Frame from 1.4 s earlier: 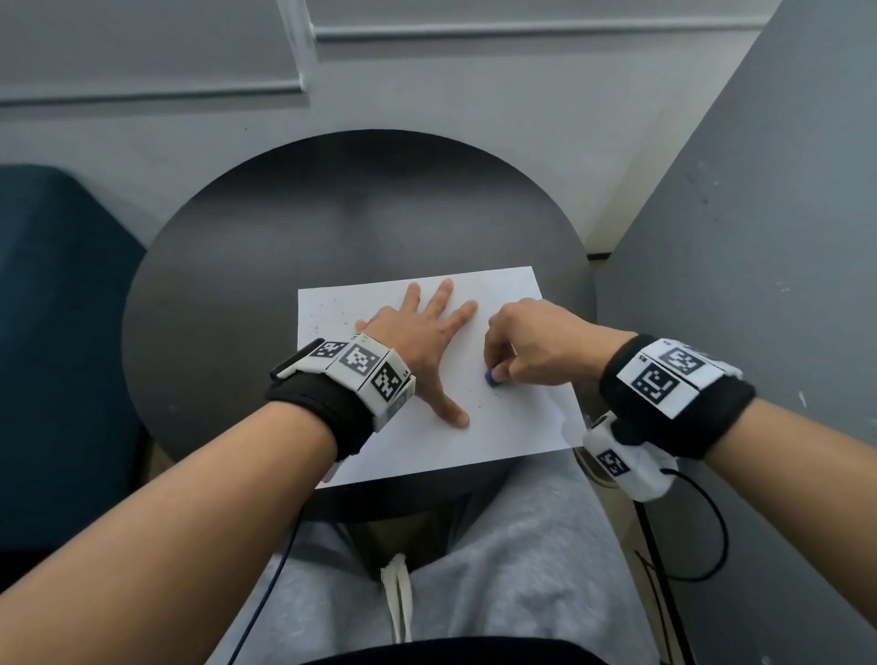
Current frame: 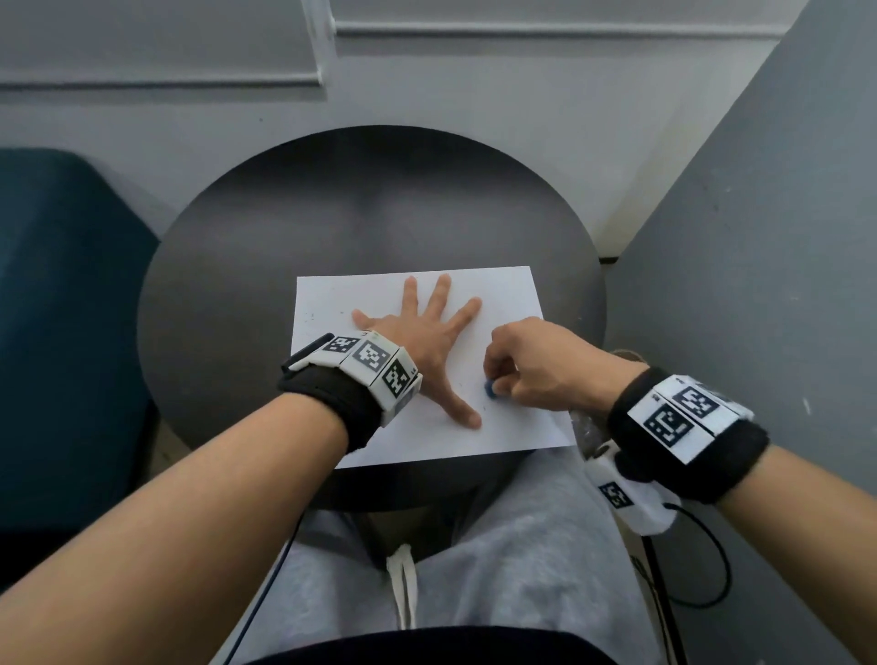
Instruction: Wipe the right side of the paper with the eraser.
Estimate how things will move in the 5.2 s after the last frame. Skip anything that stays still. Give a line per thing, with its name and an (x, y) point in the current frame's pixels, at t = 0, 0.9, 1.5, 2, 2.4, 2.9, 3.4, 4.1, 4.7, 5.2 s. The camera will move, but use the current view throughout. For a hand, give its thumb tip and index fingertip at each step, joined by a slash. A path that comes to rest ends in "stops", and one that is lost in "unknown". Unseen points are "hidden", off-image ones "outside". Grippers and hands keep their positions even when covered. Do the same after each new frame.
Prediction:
small blue eraser: (491, 388) (488, 362) (474, 353) (485, 337) (492, 371) (489, 372) (485, 371) (488, 356) (497, 366) (501, 353)
right hand: (494, 390)/(490, 386) (489, 361)/(488, 360) (475, 350)/(476, 349) (483, 336)/(485, 336) (490, 367)/(495, 367) (488, 372)/(490, 368) (486, 369)/(485, 368) (492, 352)/(490, 353) (498, 360)/(498, 358) (501, 350)/(504, 349)

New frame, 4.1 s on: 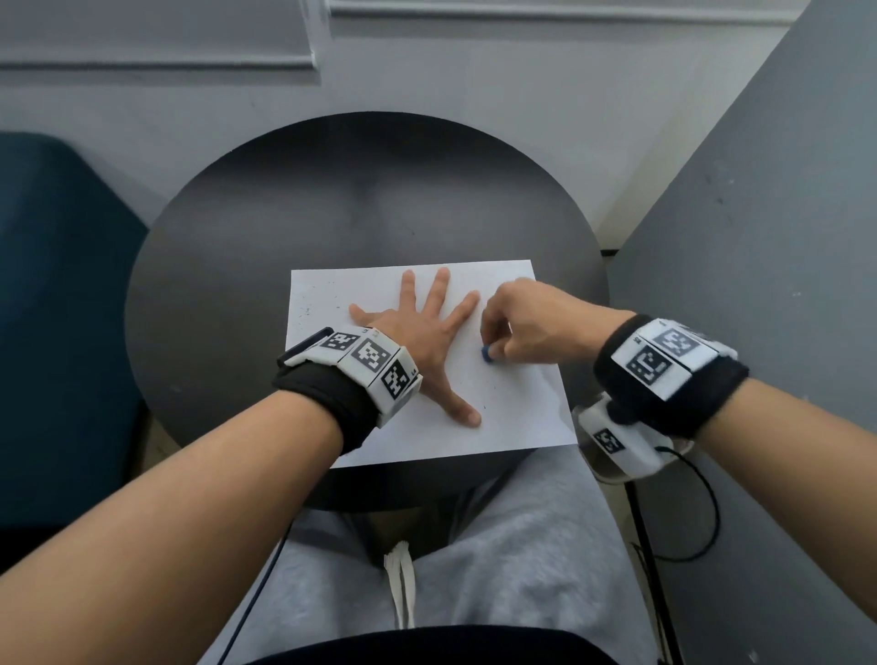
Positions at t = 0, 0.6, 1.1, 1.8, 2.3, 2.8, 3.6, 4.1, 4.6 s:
small blue eraser: (488, 352) (497, 363) (501, 349) (504, 356) (501, 337) (497, 360) (503, 328) (494, 390) (544, 408)
left hand: (476, 429)/(475, 292) (476, 429)/(475, 291) (476, 427)/(475, 292) (476, 427)/(474, 292) (477, 426)/(475, 291) (477, 428)/(474, 291) (477, 427)/(475, 291) (477, 429)/(476, 293) (542, 460)/(533, 359)
right hand: (491, 349)/(490, 350) (497, 357)/(498, 354) (501, 347)/(503, 345) (502, 356)/(512, 360) (504, 336)/(509, 343) (497, 357)/(504, 364) (504, 325)/(511, 335) (496, 391)/(503, 390) (536, 420)/(540, 408)

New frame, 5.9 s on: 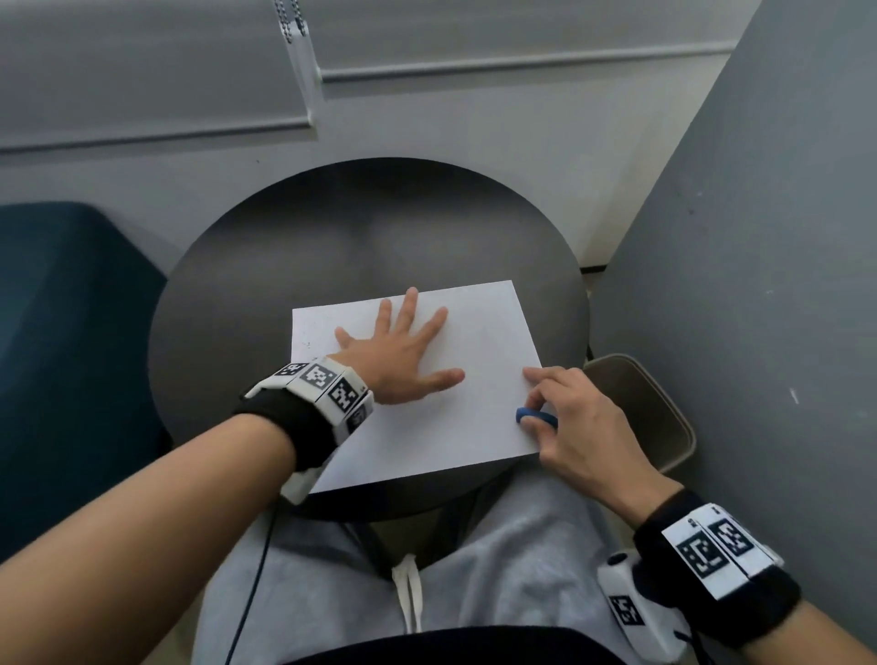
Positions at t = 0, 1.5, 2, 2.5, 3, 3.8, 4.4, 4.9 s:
small blue eraser: (534, 415) (483, 339) (481, 340) (480, 322) (483, 362) (479, 328) (490, 416) (474, 380)
left hand: (460, 375)/(442, 311) (484, 425)/(467, 302) (484, 424)/(466, 303) (483, 424)/(467, 304) (485, 426)/(467, 304) (482, 430)/(464, 313) (479, 439)/(464, 321) (478, 438)/(458, 319)
right hand: (522, 422)/(527, 414) (483, 338)/(488, 335) (478, 337)/(483, 334) (478, 322)/(483, 319) (484, 359)/(487, 356) (480, 328)/(486, 325) (493, 413)/(492, 413) (476, 381)/(475, 375)

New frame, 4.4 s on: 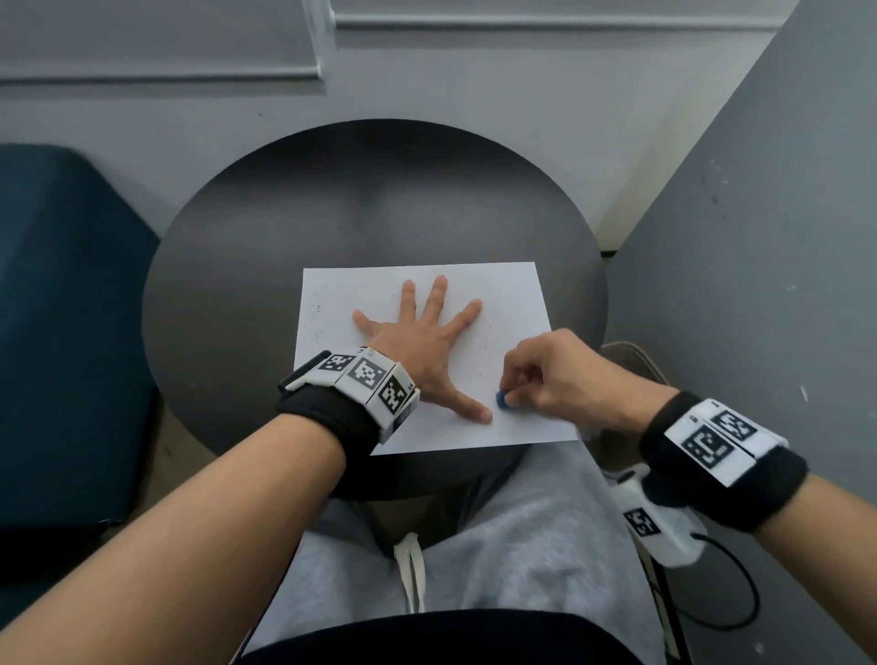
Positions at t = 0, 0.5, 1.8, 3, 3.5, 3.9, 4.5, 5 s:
small blue eraser: (503, 399) (488, 361) (465, 319) (435, 351) (491, 310) (497, 313) (513, 386) (527, 333)
left hand: (490, 422)/(479, 300) (490, 421)/(472, 298) (490, 417)/(451, 293) (446, 418)/(432, 292) (446, 432)/(473, 303) (447, 432)/(482, 295) (447, 428)/(479, 296) (446, 435)/(473, 297)
right hand: (506, 396)/(506, 397) (490, 362)/(489, 357) (464, 318)/(471, 314) (440, 349)/(440, 346) (494, 315)/(498, 315) (500, 314)/(505, 314) (515, 386)/(514, 382) (526, 331)/(535, 329)

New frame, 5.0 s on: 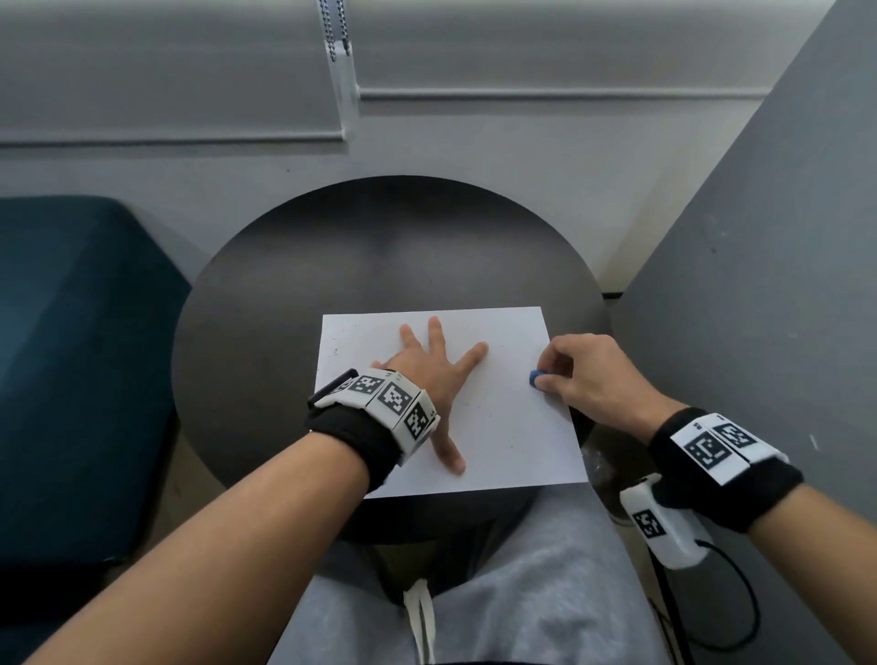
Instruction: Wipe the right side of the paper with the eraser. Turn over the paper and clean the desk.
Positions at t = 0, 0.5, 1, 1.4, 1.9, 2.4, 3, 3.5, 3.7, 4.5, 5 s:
white sheet of paper: (440, 398) (440, 398) (440, 398) (440, 398) (437, 395) (397, 359) (381, 282) (388, 274) (389, 267) (320, 204) (399, 228)
small blue eraser: (536, 378) (537, 279) (531, 281) (531, 281) (531, 281) hidden hidden hidden hidden (534, 277) (471, 219)
left hand: (457, 478)/(483, 342) (452, 472)/(466, 376) (450, 471)/(460, 390) (449, 470)/(458, 393) (451, 467)/(454, 390) (277, 327)/(273, 313) (263, 305)/(266, 300) (269, 302)/(271, 307) (272, 298)/(275, 303) (208, 204)/(206, 203) (304, 222)/(307, 218)
right hand: (535, 376)/(543, 374) (536, 278)/(544, 278) (522, 331)/(531, 314) (526, 339)/(524, 310) (539, 335)/(529, 301) (535, 295)/(532, 255) (535, 261)/(542, 203) (531, 265)/(539, 215) (533, 261)/(540, 211) (538, 286)/(545, 265) (470, 223)/(479, 226)

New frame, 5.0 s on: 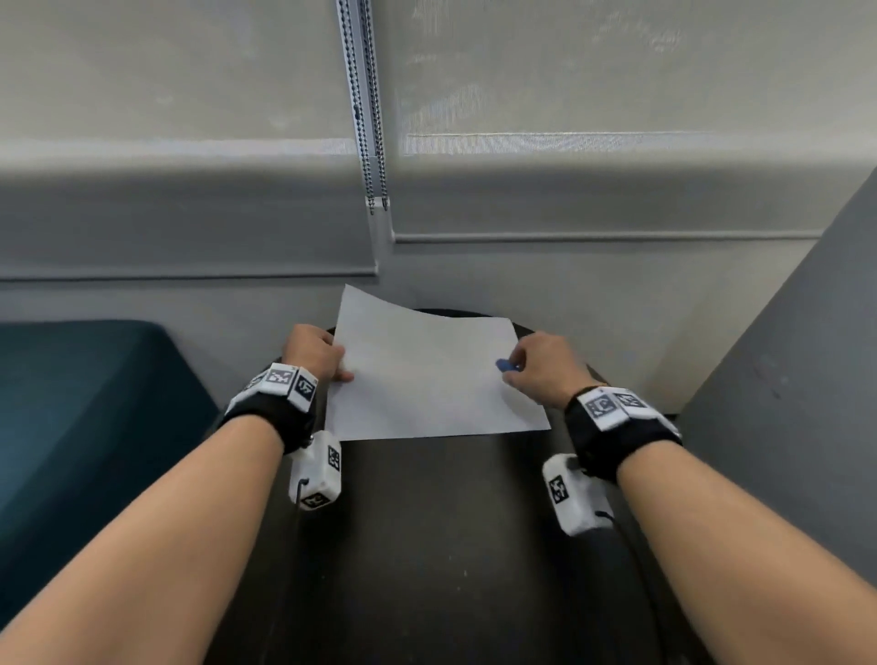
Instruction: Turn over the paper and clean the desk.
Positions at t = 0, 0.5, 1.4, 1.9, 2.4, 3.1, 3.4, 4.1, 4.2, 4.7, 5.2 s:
small blue eraser: (506, 365) (480, 365) (485, 371) stops
left hand: (330, 359)/(334, 360) (334, 362)/(319, 353) outside/(443, 551) (393, 616)/(312, 575) (329, 656)/(222, 621) (409, 543)/(362, 469) (534, 661)/(502, 529) (566, 640)/(477, 624) (631, 608)/(527, 550) (521, 618)/(443, 615) (529, 588)/(435, 533)
right hand: (504, 368)/(513, 369) (478, 366)/(492, 364) (580, 563)/(585, 507) (597, 588)/(583, 527) (596, 586)/(584, 525) (593, 585)/(581, 522) (592, 585)/(582, 522) (611, 577)/(585, 522) (637, 578)/(588, 522) (652, 567)/(597, 511) (636, 541)/(596, 513)

